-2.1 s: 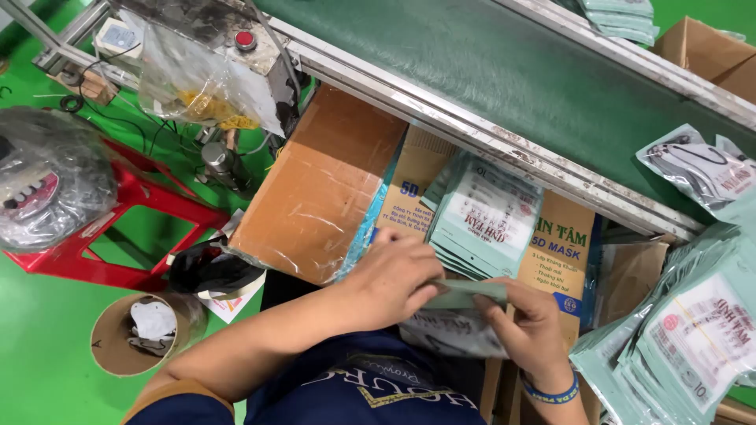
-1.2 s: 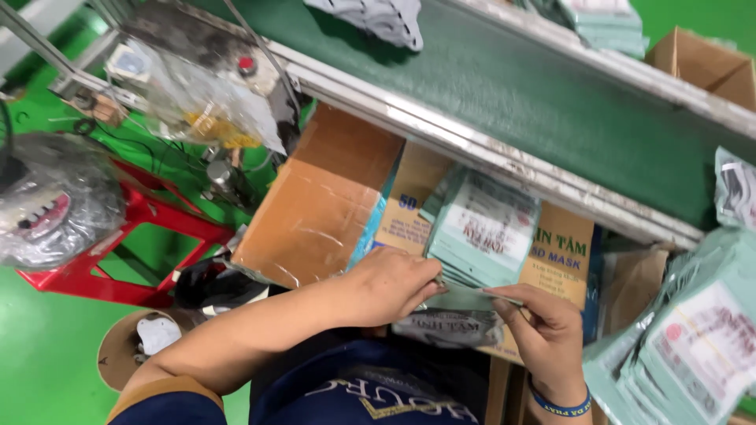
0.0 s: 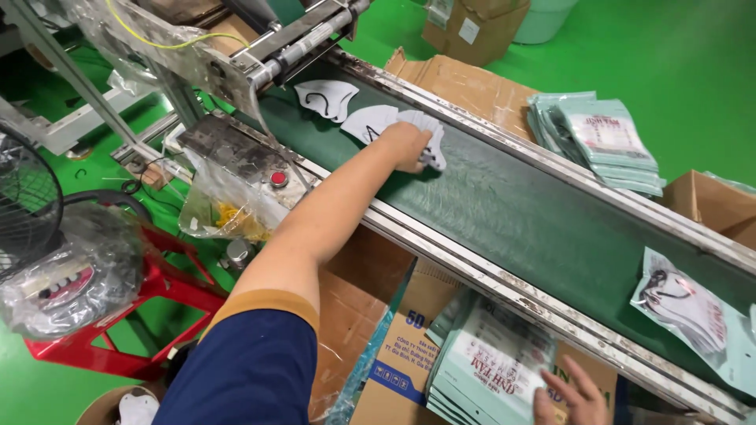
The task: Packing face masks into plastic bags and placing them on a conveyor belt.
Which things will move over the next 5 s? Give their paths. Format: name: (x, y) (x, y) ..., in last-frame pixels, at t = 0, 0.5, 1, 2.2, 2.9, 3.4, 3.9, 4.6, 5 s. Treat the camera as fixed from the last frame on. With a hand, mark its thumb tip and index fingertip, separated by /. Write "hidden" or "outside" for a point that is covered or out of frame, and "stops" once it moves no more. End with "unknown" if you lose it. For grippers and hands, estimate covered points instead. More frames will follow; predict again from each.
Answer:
mint-green plastic mask bag: (496, 364) (496, 364) (496, 364) (496, 364) (492, 345) (493, 348) (518, 399) outside outside
stack of grey face masks: (402, 133) (451, 285) (349, 376) (395, 410) outside outside (422, 382) outside outside
left hand: (418, 164)/(421, 141) (434, 295)/(445, 247) (349, 373)/(362, 311) outside/(388, 381) outside outside (416, 364)/(425, 349) outside outside/(423, 416)
right hand: (539, 390)/(557, 370) (402, 326)/(457, 283) (358, 403)/(383, 340) (367, 424)/(373, 393) (486, 399)/(488, 396) (494, 373)/(492, 347) (479, 381)/(477, 357) outside outside

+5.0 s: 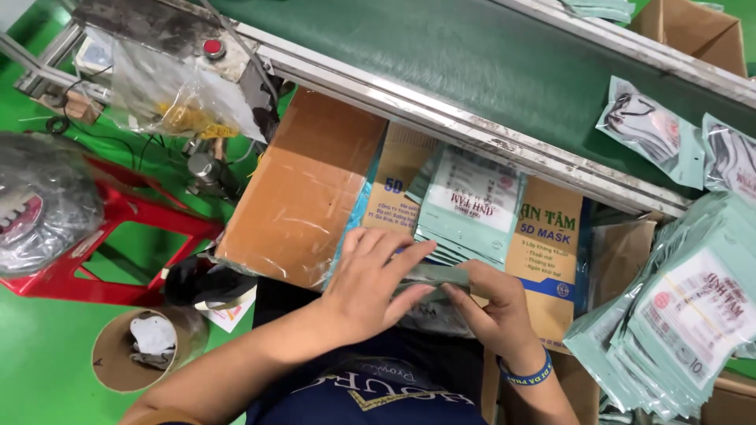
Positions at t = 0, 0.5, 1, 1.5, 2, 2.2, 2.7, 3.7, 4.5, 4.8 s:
mint-green plastic mask bag: (432, 301) (440, 306) (443, 304) (528, 252) (632, 129) stops
stack of grey face masks: (432, 314) (440, 319) (440, 313) (520, 265) (627, 122) stops
stack of grey face masks: hidden hidden outside outside (355, 4) (364, 15) (438, 142) (280, 225) (315, 203) (316, 208)
left hand: (427, 289)/(428, 247) (425, 287)/(419, 281) (395, 273)/(384, 268) (444, 231)/(441, 206) (350, 33)/(362, 15) (364, 26)/(372, 15) (403, 211)/(399, 129) (351, 233)/(359, 183) (348, 229)/(344, 185) (343, 225)/(343, 204)
right hand: (448, 290)/(444, 281) (470, 296)/(467, 286) (500, 286)/(497, 280) (595, 234)/(595, 243) (626, 240)/(638, 234) (570, 236)/(583, 225) (441, 210)/(461, 183) (364, 239)/(385, 181) (378, 228)/(379, 196) (399, 211)/(399, 221)

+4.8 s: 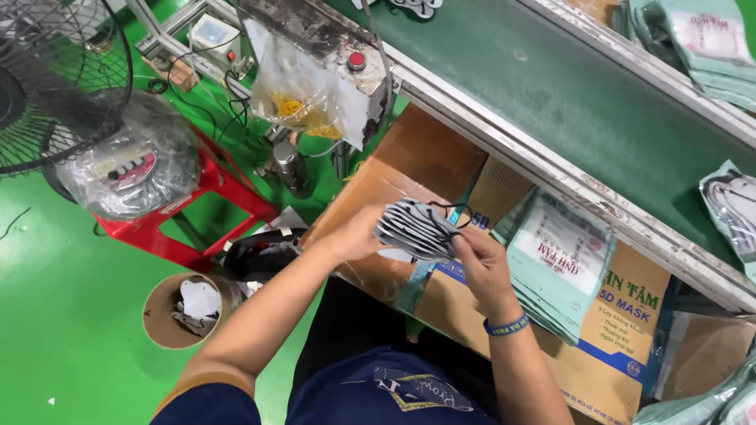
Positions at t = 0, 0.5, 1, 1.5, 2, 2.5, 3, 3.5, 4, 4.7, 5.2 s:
mint-green plastic mask bag: (558, 260) (558, 260) (558, 260) (558, 260) (553, 251) (576, 299) (503, 337) (505, 357) (504, 350) (503, 332) outside
stack of grey face masks: (417, 230) (413, 246) (469, 250) (460, 299) (500, 349) (495, 277) (500, 333) (504, 372) (498, 361) (496, 350) (754, 244)
stack of grey face masks: hidden outside outside outside outside outside outside outside outside outside (502, 23)
left hand: (401, 241)/(406, 221) (403, 265)/(413, 207) (421, 295)/(430, 213) (427, 291)/(455, 259) (489, 343)/(496, 313) (476, 271)/(483, 256) (480, 346)/(498, 336) (489, 334)/(497, 291) (490, 332)/(490, 322) (495, 308)/(474, 295) (479, 70)/(506, 5)
right hand: (459, 241)/(456, 251) (415, 268)/(429, 238) (426, 274)/(433, 254) (534, 295)/(536, 282) (536, 277)/(543, 258) (554, 286)/(548, 266) (459, 381)/(470, 338) (514, 324)/(515, 321) (514, 332)/(513, 318) (554, 324)/(550, 319) unknown

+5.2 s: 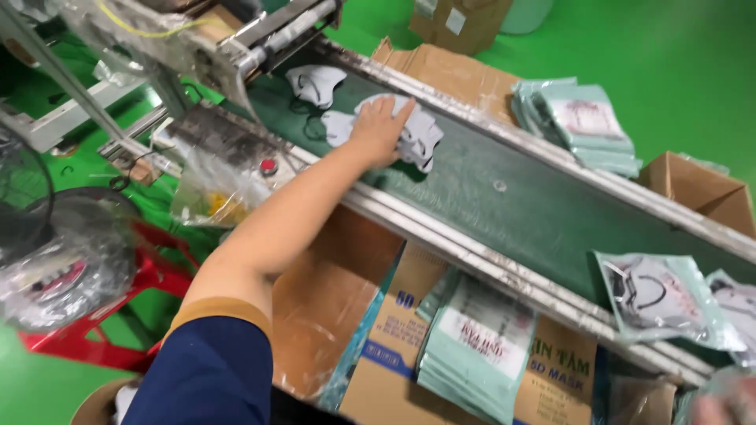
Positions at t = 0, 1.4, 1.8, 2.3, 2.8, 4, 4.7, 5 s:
stack of grey face masks: (396, 130) (510, 315) (417, 358) (342, 386) (339, 369) (349, 376) (329, 343) (326, 347)
left hand: (401, 158)/(413, 108) (387, 321)/(392, 315) (399, 343)/(397, 321) (340, 367)/(356, 331) (346, 378)/(347, 318) (355, 368)/(357, 326) (341, 353)/(351, 330) (340, 360)/(347, 339)

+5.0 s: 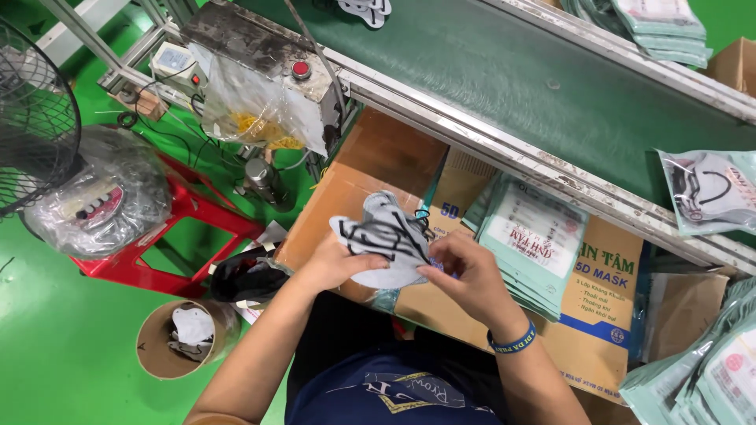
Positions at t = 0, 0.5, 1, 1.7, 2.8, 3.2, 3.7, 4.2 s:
mint-green plastic mask bag: (532, 240) (532, 240) (532, 240) (532, 240) (521, 231) (539, 285) (479, 281) (498, 320)
stack of grey face masks: (384, 242) (396, 263) (395, 243) (427, 237) (474, 336) (469, 267) (486, 280) (462, 328)
left hand: (384, 266)/(389, 247) (389, 289)/(398, 268) (391, 270)/(395, 242) (405, 269)/(402, 203) (478, 338)/(481, 307) (463, 268)/(469, 251) (453, 328)/(467, 287) (472, 322)/(486, 282)
right hand: (424, 269)/(434, 262) (437, 291)/(446, 284) (427, 285)/(440, 206) (415, 267)/(413, 252) (514, 266)/(516, 247) (532, 266)/(521, 254) (433, 336)/(427, 305) (498, 330)/(503, 327)

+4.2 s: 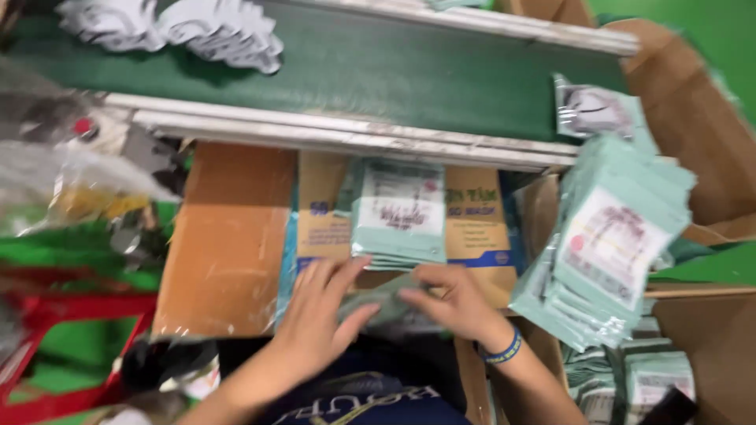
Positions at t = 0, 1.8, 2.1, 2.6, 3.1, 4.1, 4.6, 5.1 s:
mint-green plastic mask bag: (380, 307) (523, 97) stops
mint-green plastic mask bag: (399, 210) (399, 210) (399, 210) (399, 210) (399, 210) (399, 210) (402, 209) (428, 232)
stack of grey face masks: (380, 314) (513, 96) stops
stack of grey face masks: (224, 33) (236, 38) (282, 9) (294, 244) (275, 275) (269, 277) (396, 316) (361, 247)
left hand: (372, 312)/(371, 269) (245, 70)/(244, 31) (278, 42)/(271, 17) (294, 282)/(271, 192) (289, 301)/(267, 246) (245, 273)/(243, 258) (401, 310)/(399, 281) (365, 247)/(368, 230)
right hand: (404, 305)/(410, 298) (569, 154)/(574, 149) (402, 167)/(412, 132) (319, 270)/(313, 223) (306, 296)/(298, 250) (409, 243)/(401, 233) (406, 234)/(395, 217) (388, 238)/(387, 209)

